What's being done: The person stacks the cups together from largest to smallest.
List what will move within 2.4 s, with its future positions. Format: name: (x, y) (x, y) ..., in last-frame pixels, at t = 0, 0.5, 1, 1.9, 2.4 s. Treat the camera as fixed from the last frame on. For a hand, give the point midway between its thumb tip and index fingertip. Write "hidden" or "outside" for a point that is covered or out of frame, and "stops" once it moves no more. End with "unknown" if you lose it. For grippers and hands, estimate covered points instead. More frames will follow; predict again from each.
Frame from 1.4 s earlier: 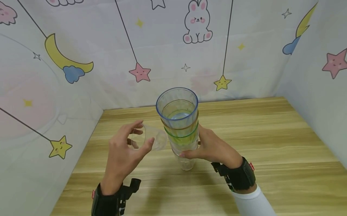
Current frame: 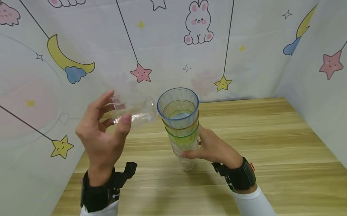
small clear plastic cup: (136, 112) (133, 101) (144, 95) (174, 105) (179, 105)
left hand: (119, 104) (114, 94) (126, 88) (173, 96) (170, 101)

